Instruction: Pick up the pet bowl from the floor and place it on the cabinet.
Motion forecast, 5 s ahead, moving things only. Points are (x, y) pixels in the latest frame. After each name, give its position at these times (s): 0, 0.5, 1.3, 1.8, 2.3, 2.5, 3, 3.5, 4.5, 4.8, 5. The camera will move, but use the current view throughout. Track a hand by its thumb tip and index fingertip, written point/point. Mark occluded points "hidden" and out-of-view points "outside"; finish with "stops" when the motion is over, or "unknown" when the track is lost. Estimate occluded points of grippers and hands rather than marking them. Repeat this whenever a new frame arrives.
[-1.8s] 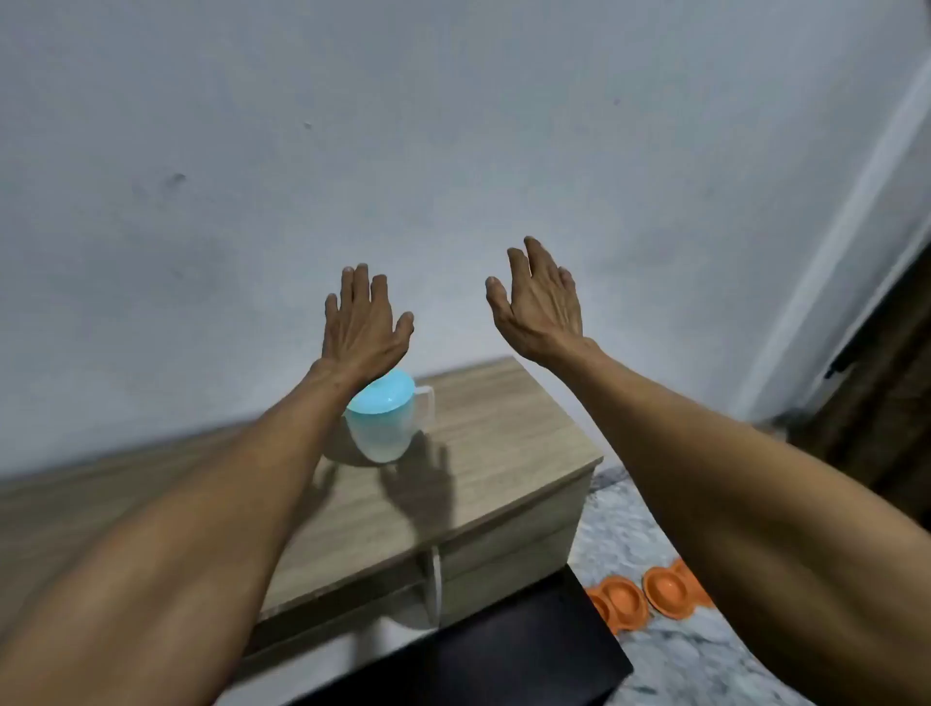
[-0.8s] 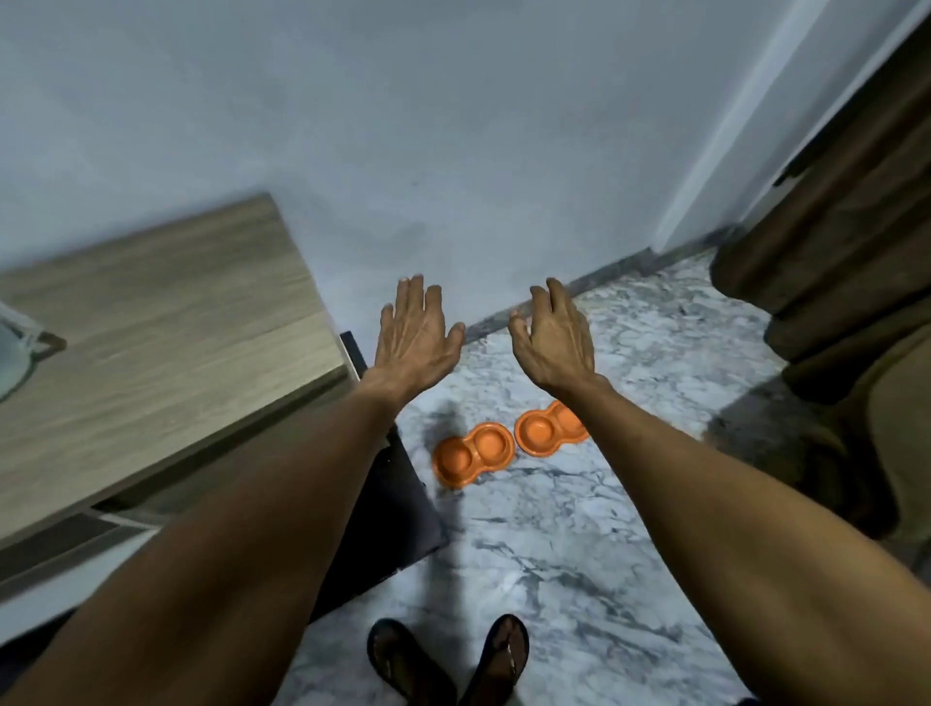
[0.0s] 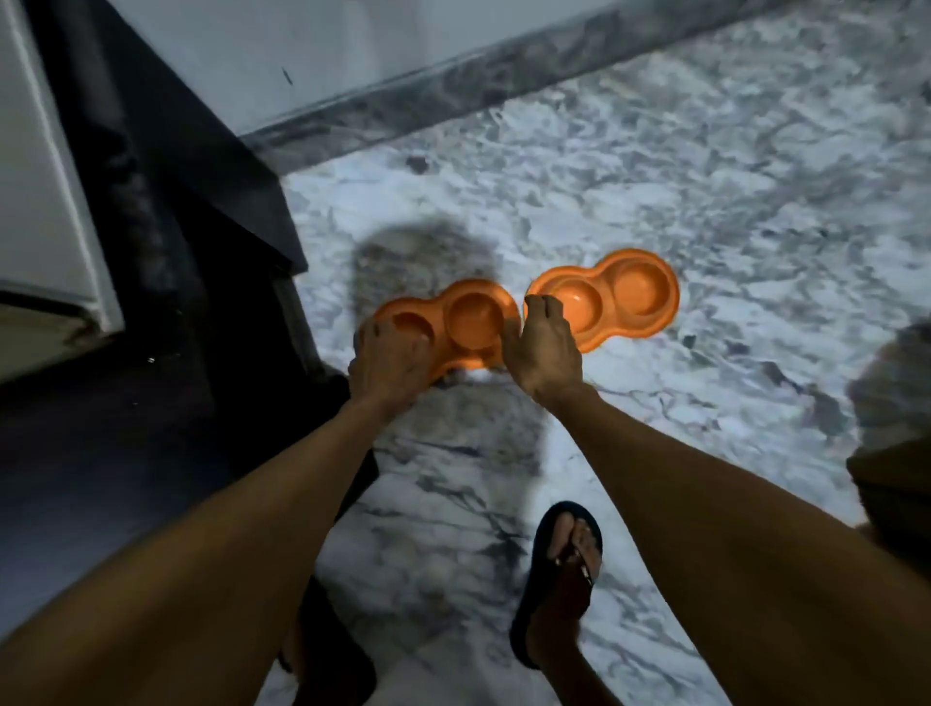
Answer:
orange double pet bowl: (444, 329) (442, 334) (546, 192) hidden hidden hidden hidden hidden hidden hidden hidden
left hand: (424, 335)/(389, 329) (402, 356)/(383, 370) (390, 241)/(360, 255) unknown
right hand: (508, 321)/(527, 308) (495, 336)/(517, 340) (753, 143)/(781, 175) unknown

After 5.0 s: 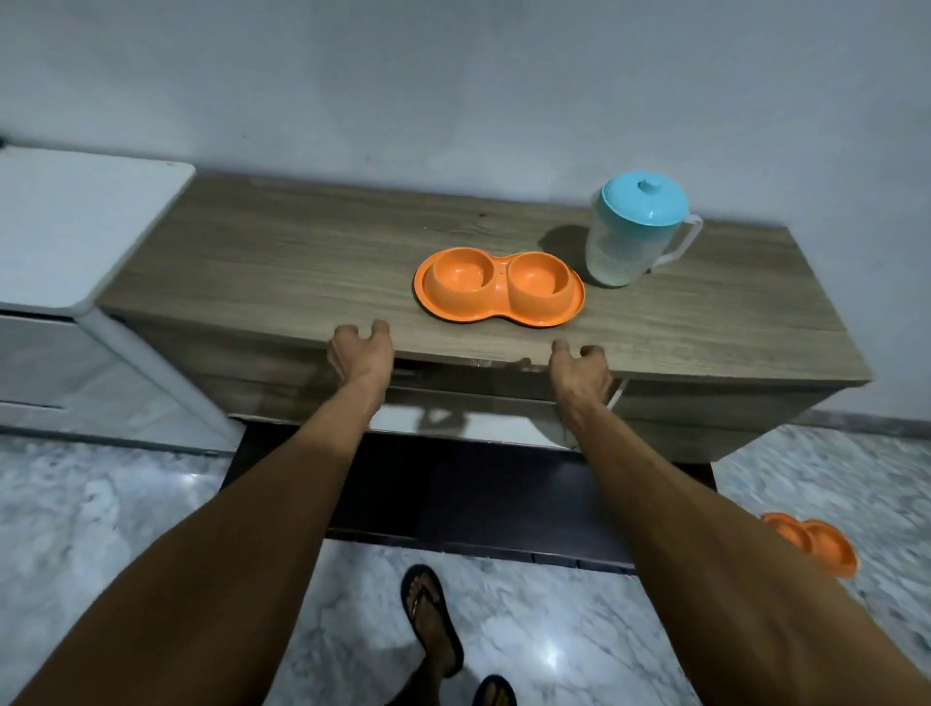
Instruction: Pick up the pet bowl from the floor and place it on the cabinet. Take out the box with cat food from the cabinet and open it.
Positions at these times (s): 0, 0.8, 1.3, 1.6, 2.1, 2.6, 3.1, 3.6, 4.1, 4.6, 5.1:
clear plastic cat food box: hidden (383, 373) (404, 365) (404, 396) (407, 444) (361, 289) (348, 250) (353, 256) (350, 255) (355, 256) (359, 264)
blue-rimmed plastic box lid with sticker: hidden (381, 359) (402, 349) (404, 381) (405, 424) (358, 268) (347, 232) (352, 240) (351, 239) (356, 241) (360, 249)
left hand: (378, 319)/(358, 329) (369, 373)/(360, 372) (372, 369)/(367, 368) (378, 388)/(380, 401) (365, 444)/(370, 461) (315, 278)/(320, 305) (312, 242)/(318, 252) (320, 249)/(327, 263) (327, 245)/(318, 256) (301, 216)/(307, 249) (317, 206)/(319, 240)
right hand: (562, 338)/(583, 349) (454, 384)/(454, 386) (430, 353)/(428, 355) (432, 390)/(436, 386) (448, 429)/(444, 420) (405, 278)/(401, 276) (383, 250)/(382, 248) (385, 255)/(391, 250) (394, 245)/(410, 244) (409, 227)/(411, 248) (410, 223)/(413, 239)

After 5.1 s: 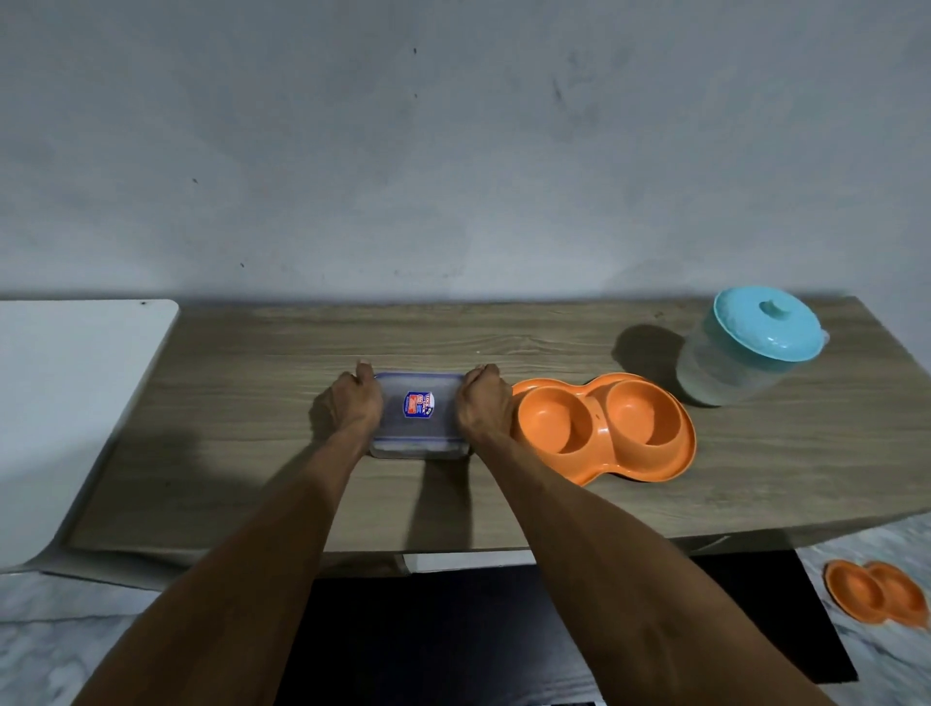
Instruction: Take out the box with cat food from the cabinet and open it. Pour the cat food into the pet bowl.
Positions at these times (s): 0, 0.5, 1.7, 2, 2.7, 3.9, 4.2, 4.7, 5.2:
clear plastic cat food box: (419, 422) (412, 416) (416, 416) (417, 421) (416, 419) (416, 409) (416, 411) (420, 397) (590, 358)
blue-rimmed plastic box lid with sticker: (419, 405) (412, 399) (417, 399) (416, 400) (414, 398) (424, 337) stops
left hand: (359, 359)/(358, 389) (354, 357)/(358, 390) (411, 414)/(386, 408) (409, 415)/(385, 411) (406, 408)/(392, 408) (375, 424)/(385, 422) (375, 426)/(383, 421) (361, 413)/(390, 438) (529, 448)/(502, 416)
right hand: (479, 368)/(478, 380) (471, 361)/(472, 375) (391, 354)/(413, 365) (394, 352)/(416, 364) (479, 389)/(481, 392) (464, 337)/(466, 339) (459, 338)/(476, 356) (461, 384)/(465, 389) (633, 343)/(644, 357)

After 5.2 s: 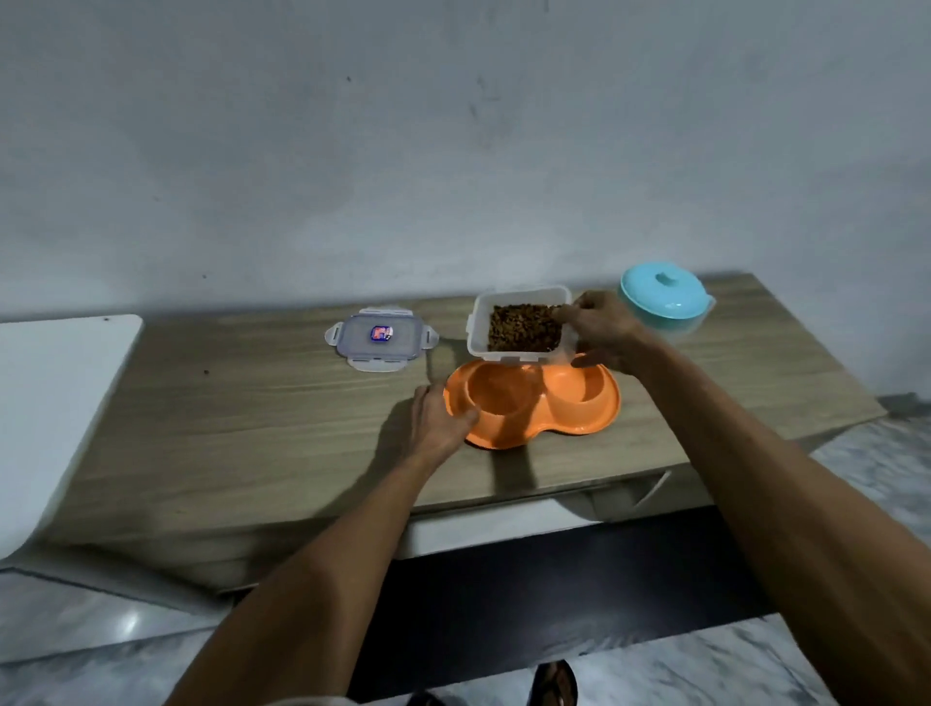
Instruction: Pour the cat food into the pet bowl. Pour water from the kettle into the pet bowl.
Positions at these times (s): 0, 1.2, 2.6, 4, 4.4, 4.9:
clear plastic cat food box: (522, 325) (547, 340) (565, 337) (486, 320) stops
left hand: (478, 408)/(455, 385) (496, 439)/(464, 383) (505, 442)/(463, 382) (523, 424)/(479, 362) (588, 411)/(541, 360) (595, 404)/(540, 365)
right hand: (554, 308)/(565, 320) (551, 338)/(585, 328) (599, 326)/(617, 325) (564, 268)/(562, 279) (703, 244)/(691, 263) (703, 287)/(696, 301)

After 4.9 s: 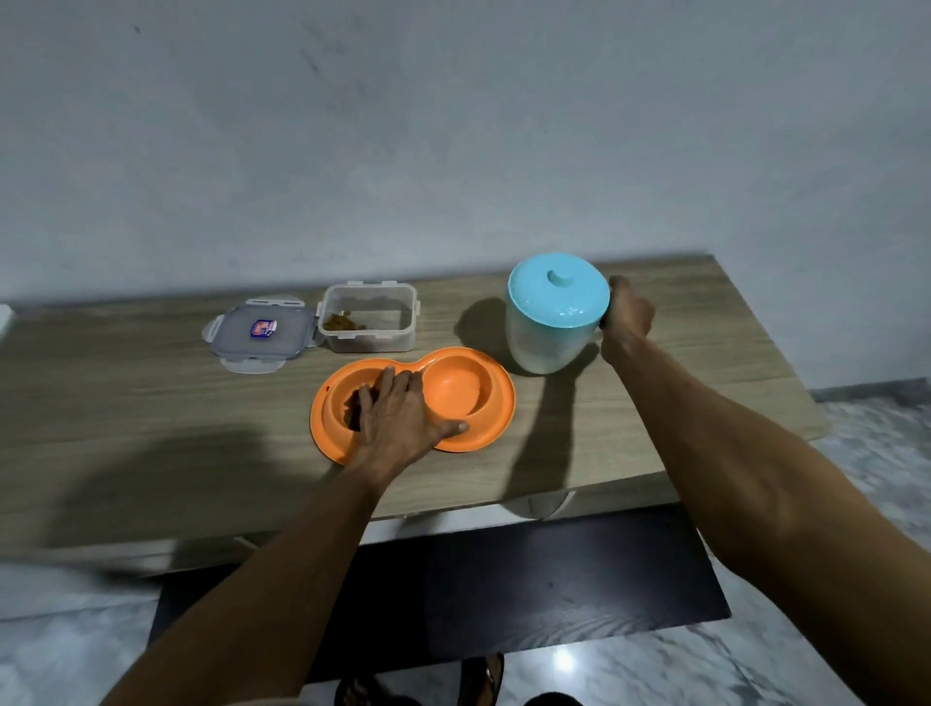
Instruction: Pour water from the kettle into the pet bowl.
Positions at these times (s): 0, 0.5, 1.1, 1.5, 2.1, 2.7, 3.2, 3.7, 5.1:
clear water pitcher with blue lid: (553, 313) (537, 324) (534, 325) (534, 328) (533, 321) (534, 321) (536, 322) (532, 326) (547, 313)
right hand: (606, 282)/(598, 299) (582, 281)/(590, 292) (565, 265)/(574, 287) (560, 266)/(569, 290) (561, 262)/(572, 282) (561, 263)/(573, 280) (563, 265)/(576, 279) (569, 270)/(581, 287) (603, 275)/(595, 292)

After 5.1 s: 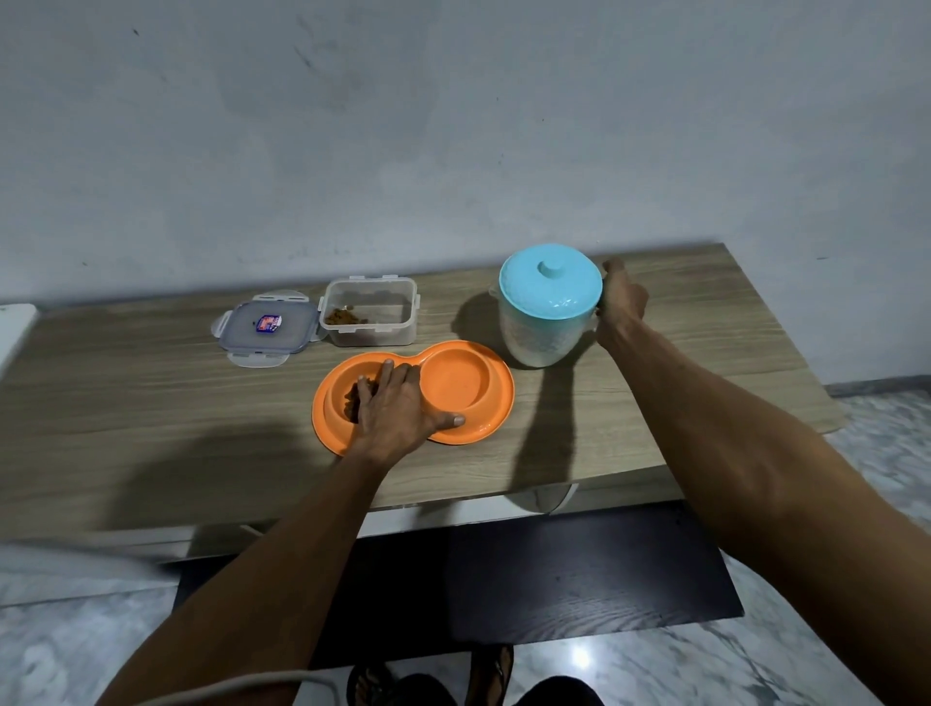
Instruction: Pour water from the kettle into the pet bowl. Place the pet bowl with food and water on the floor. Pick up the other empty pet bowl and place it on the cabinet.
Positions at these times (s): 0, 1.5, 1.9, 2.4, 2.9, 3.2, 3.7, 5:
orange double pet bowl: (415, 397) (490, 438) (750, 522) outside outside (887, 460) (735, 500) (724, 515)
left hand: (462, 414)/(418, 361) (414, 438)/(392, 429) (680, 508)/(627, 490) outside outside/(924, 452) (847, 451)/(816, 461) (706, 502)/(692, 509) (768, 524)/(743, 530)
right hand: (603, 266)/(595, 283) (570, 439)/(597, 453) (888, 570)/(887, 578) outside outside outside (777, 505)/(784, 507) (835, 524)/(841, 526)

